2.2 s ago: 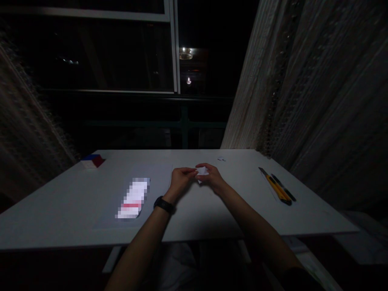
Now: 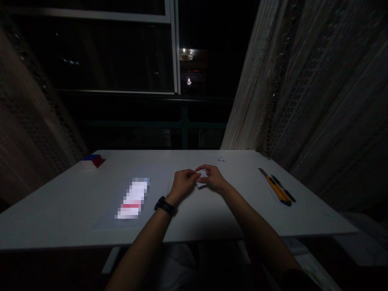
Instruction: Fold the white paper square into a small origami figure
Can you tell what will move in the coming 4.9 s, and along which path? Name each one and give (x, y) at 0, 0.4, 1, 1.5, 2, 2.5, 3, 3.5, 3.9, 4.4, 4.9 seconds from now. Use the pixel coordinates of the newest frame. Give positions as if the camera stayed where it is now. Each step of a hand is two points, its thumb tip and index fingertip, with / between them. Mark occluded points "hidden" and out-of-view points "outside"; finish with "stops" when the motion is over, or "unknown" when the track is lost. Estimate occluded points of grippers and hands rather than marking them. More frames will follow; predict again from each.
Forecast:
folded white origami paper: (202, 177) (201, 177) (202, 177) (202, 179) (199, 174) (198, 174) (196, 174) (196, 177) (193, 175) (195, 174) (196, 174)
left hand: (199, 174)/(198, 175) (198, 174)/(198, 176) (200, 175)/(200, 179) (202, 179)/(201, 184) (195, 170)/(194, 178) (195, 170)/(194, 175) (195, 171)/(192, 175) (199, 173)/(195, 170) (194, 168)/(191, 168) (198, 172)/(194, 167) (193, 174)/(194, 165)
right hand: (197, 182)/(196, 172) (196, 181)/(196, 173) (198, 183)/(196, 172) (197, 188)/(193, 176) (200, 181)/(197, 168) (199, 176)/(197, 165) (197, 175)/(197, 168) (198, 176)/(202, 175) (196, 176)/(198, 173) (198, 172)/(197, 167) (200, 172)/(199, 170)

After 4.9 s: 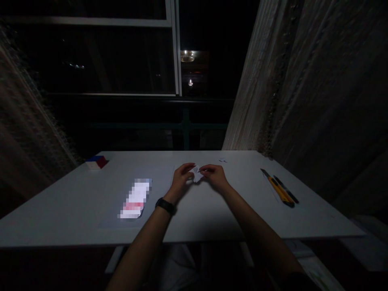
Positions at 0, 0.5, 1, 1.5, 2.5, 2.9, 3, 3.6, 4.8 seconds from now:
left hand: (194, 175)/(195, 165) (195, 175)/(195, 172) (195, 174)/(194, 172) (195, 173)/(193, 166) (197, 173)/(198, 169) (198, 173)/(198, 170) (198, 173)/(198, 170) (199, 175)/(198, 171) (199, 177)/(197, 175)

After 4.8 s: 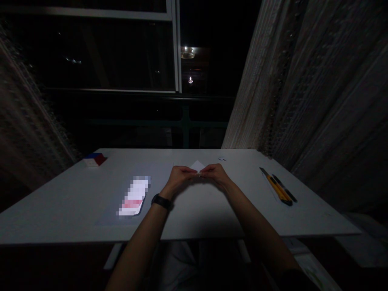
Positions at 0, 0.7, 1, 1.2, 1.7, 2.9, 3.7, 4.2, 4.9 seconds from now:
left hand: (199, 175)/(196, 173) (198, 171)/(197, 171) (200, 173)/(197, 170) (199, 171)/(197, 171) (196, 169)/(195, 171) (197, 169)/(196, 169) (197, 169)/(196, 167) (196, 169)/(193, 166) (198, 170)/(190, 161)
right hand: (200, 175)/(201, 173) (200, 170)/(202, 170) (201, 169)/(202, 169) (200, 170)/(201, 170) (197, 172)/(198, 171) (199, 169)/(199, 167) (198, 169)/(201, 169) (198, 169)/(205, 168) (199, 169)/(207, 168)

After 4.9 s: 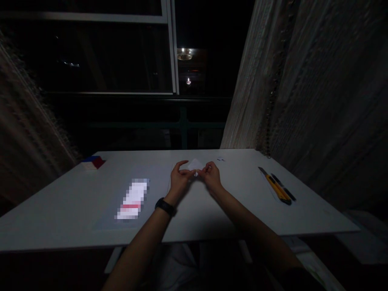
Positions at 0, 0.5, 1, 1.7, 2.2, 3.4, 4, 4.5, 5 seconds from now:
left hand: (196, 171)/(188, 162) (195, 172)/(189, 162) (195, 170)/(190, 163) (196, 171)/(188, 161) (196, 172)/(188, 161) (197, 172)/(195, 172) (199, 174)/(193, 168) stops
right hand: (197, 170)/(206, 169) (195, 176)/(200, 164) (195, 176)/(201, 164) (195, 175)/(199, 162) (195, 175)/(200, 162) (194, 178)/(198, 165) (194, 180)/(196, 167) stops

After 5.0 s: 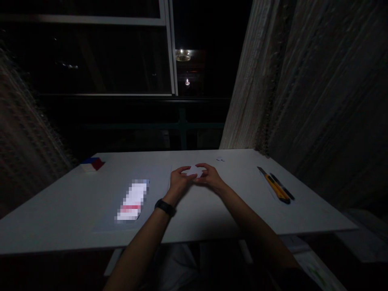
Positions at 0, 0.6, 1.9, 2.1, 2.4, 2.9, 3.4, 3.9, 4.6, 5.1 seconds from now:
left hand: (199, 176)/(192, 168) (196, 175)/(190, 168) (192, 170)/(189, 172) (192, 172)/(190, 173) (193, 170)/(192, 171) (194, 171)/(190, 167) (193, 169)/(193, 166) (193, 171)/(194, 167) (198, 174)/(197, 172) (195, 170)/(195, 170)
right hand: (195, 182)/(196, 168) (200, 180)/(199, 166) (198, 178)/(196, 166) (196, 183)/(193, 172) (195, 181)/(193, 174) (197, 177)/(195, 170) (198, 176)/(197, 170) (200, 176)/(197, 171) (202, 175)/(200, 170) (199, 171)/(199, 168)

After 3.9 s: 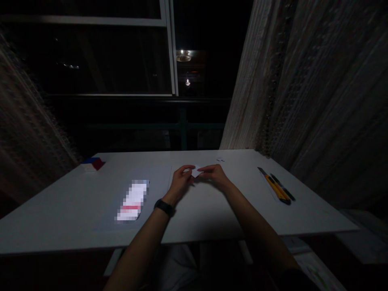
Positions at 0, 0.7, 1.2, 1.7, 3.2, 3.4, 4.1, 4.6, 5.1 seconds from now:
folded white origami paper: (196, 172) (197, 169) (195, 166) (195, 164) (194, 165) stops
left hand: (194, 171)/(194, 167) (198, 174)/(198, 173) (196, 170)/(196, 170) (196, 173)/(195, 169) (194, 170)/(191, 167) (194, 170)/(185, 161) (195, 171)/(189, 164) stops
right hand: (200, 177)/(198, 171) (202, 175)/(200, 170) (199, 172)/(199, 168) (200, 168)/(200, 167) (196, 169)/(200, 168) (197, 169)/(203, 167) (198, 170)/(204, 167) (198, 170)/(205, 167) (197, 173)/(202, 167)

